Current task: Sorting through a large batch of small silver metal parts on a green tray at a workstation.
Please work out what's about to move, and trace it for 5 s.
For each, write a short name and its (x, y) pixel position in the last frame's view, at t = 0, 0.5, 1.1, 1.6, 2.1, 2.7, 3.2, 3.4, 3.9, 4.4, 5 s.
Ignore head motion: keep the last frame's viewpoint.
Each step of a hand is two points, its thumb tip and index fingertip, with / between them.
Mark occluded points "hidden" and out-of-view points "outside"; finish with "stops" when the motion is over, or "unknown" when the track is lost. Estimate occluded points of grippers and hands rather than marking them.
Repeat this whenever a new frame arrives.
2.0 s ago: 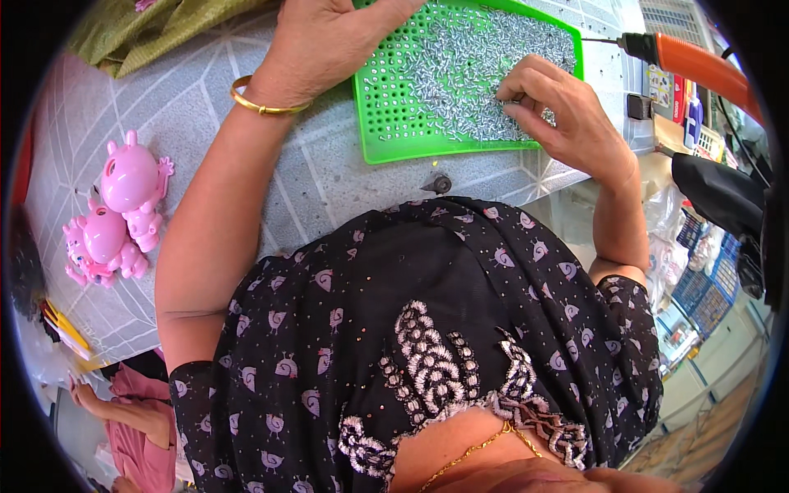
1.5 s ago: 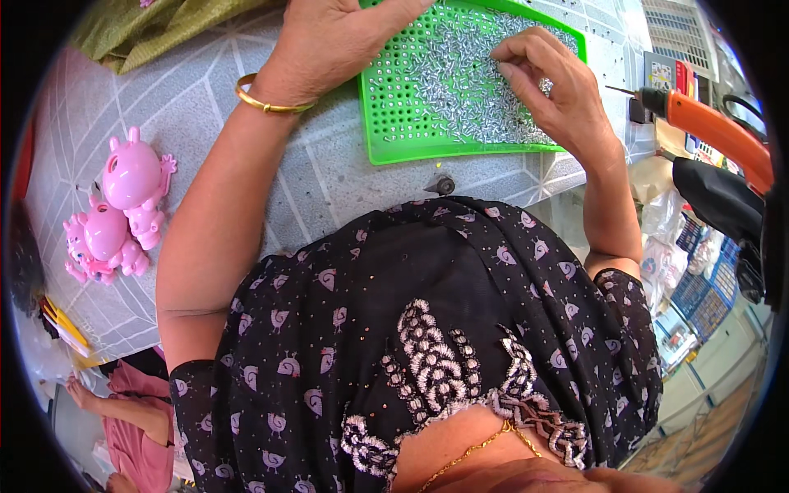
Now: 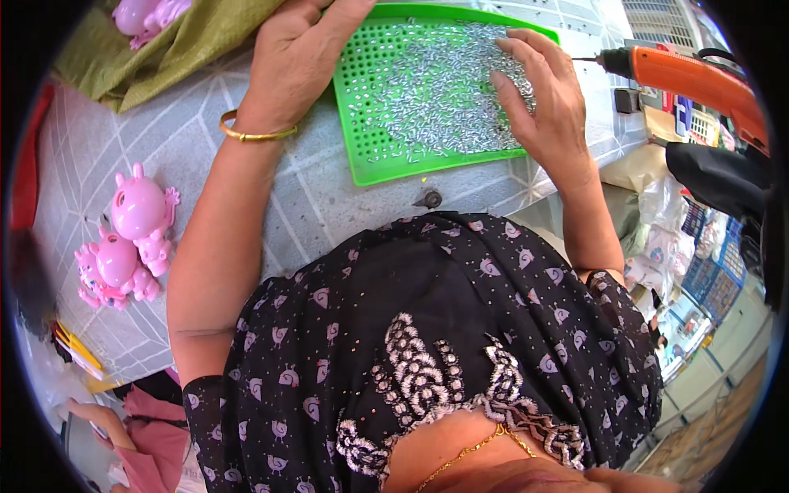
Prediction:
green perforated plastic tray: (446, 90) (460, 95) (460, 94) (454, 93) (458, 123) (447, 117) (444, 117) (444, 117) (438, 117) stops
left hand: outside outside outside (380, 26)/(376, 3) (342, 52)/(350, 35) (351, 48)/(348, 36) (356, 48)/(352, 37) stops
right hand: (500, 75)/(502, 44) (441, 118)/(461, 54) (499, 84)/(488, 52) (521, 27)/(519, 10) (519, 40)/(517, 31) (489, 65)/(483, 53) (511, 72)/(504, 64) (524, 70)/(507, 73) (516, 91)/(520, 84) (490, 94)/(490, 83) (543, 84)/(518, 78)

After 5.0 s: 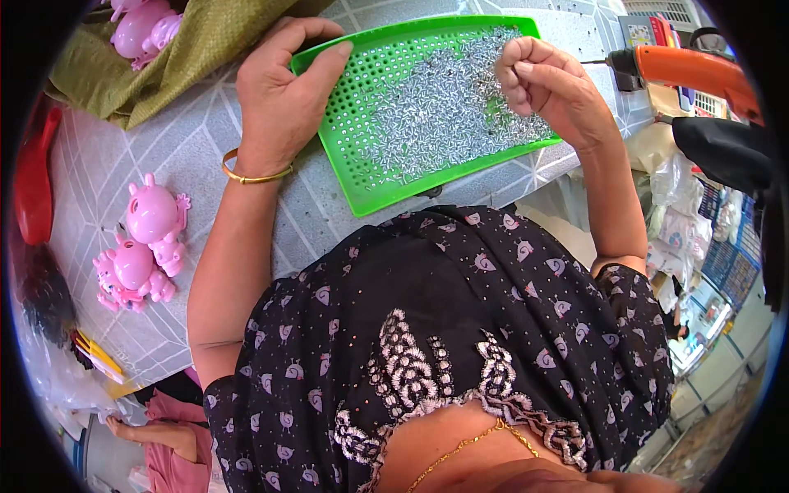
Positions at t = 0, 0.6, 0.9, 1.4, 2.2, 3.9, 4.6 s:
right hand: (527, 64)/(502, 61) (525, 47)/(497, 38) outside (490, 87)/(488, 77) (512, 61)/(501, 71) (476, 51)/(471, 42) (476, 52)/(467, 40)

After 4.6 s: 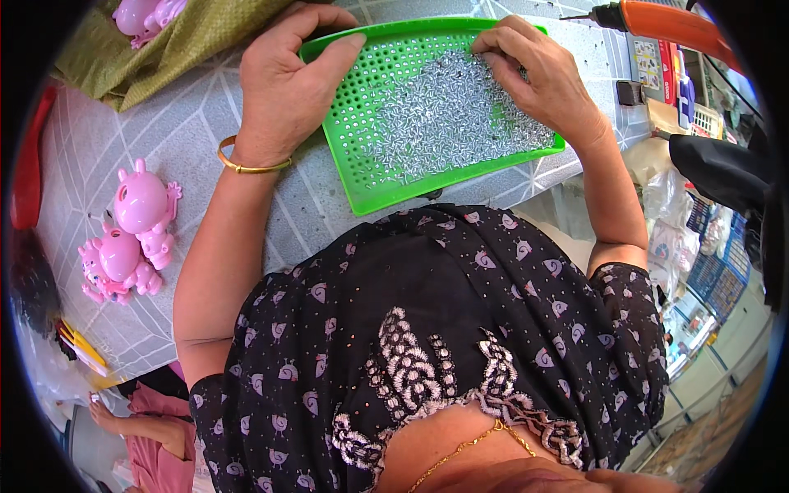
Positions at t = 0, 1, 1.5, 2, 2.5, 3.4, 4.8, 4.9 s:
small silver screw: hidden (521, 37) (524, 54) hidden hidden hidden hidden hidden
right hand: (487, 57)/(480, 43) (530, 34)/(511, 39) (532, 40)/(511, 63) (523, 45)/(506, 60) (570, 13)/outside (474, 71)/(477, 66) (481, 84)/(472, 70) (473, 82)/(467, 69)

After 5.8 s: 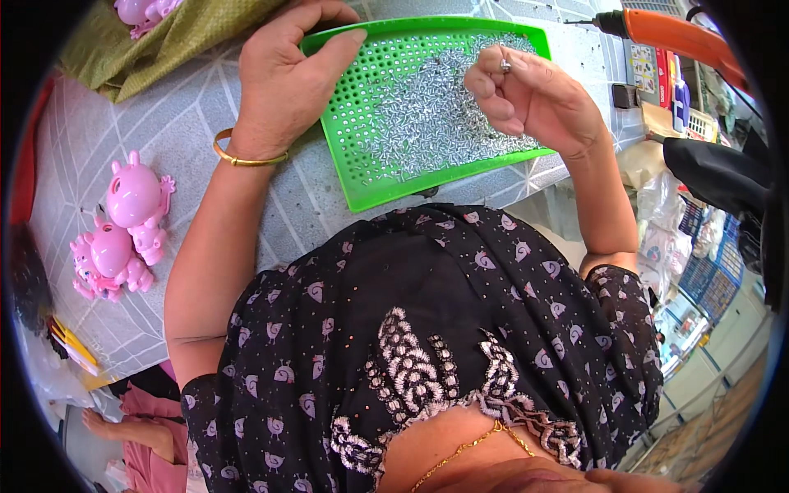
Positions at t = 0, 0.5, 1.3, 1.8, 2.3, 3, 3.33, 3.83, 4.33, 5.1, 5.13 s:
small silver screw: (505, 65) (510, 68) (494, 85) (469, 92) hidden hidden hidden hidden hidden hidden hidden
right hand: (521, 55)/(497, 74) (523, 54)/(504, 81) (504, 77)/(489, 83) (496, 80)/(454, 71) (484, 124)/(453, 103) (472, 60)/(464, 44) (452, 65)/(439, 50) (464, 52)/(456, 55) (523, 32)/(509, 40) (451, 113)/(448, 100) (451, 110)/(451, 99)

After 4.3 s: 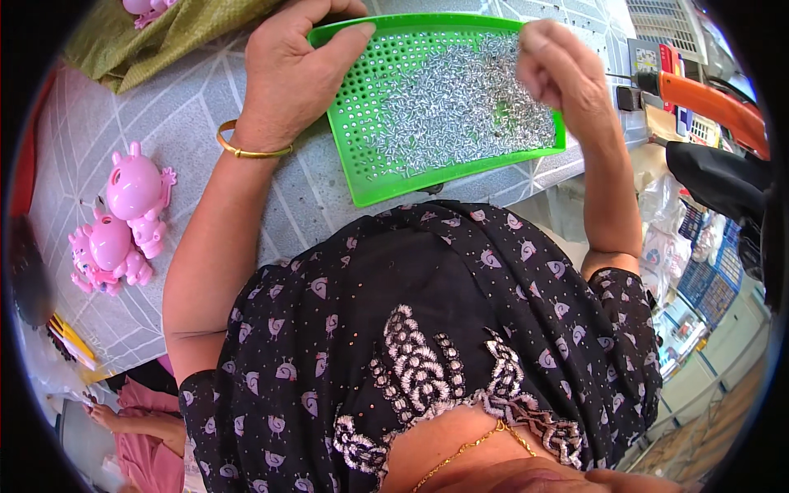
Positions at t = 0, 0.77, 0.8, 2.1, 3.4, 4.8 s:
right hand: (536, 33)/(520, 40) (460, 111)/(458, 98) (461, 107)/(461, 96) (437, 74)/(432, 62) outside (525, 56)/(523, 44)

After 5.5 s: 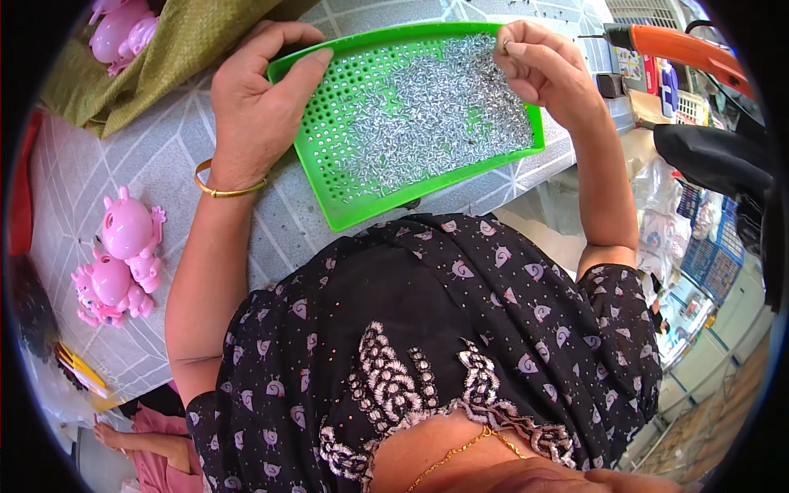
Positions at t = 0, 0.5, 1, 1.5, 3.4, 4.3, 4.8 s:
small silver screw: (505, 46) (487, 64) hidden hidden hidden hidden hidden
right hand: (509, 42)/(500, 50) (495, 53)/(487, 78) (498, 29)/(497, 24) (483, 46)/(483, 38) (477, 61)/(480, 52) (523, 10)/(509, 10) (503, 77)/(504, 70)

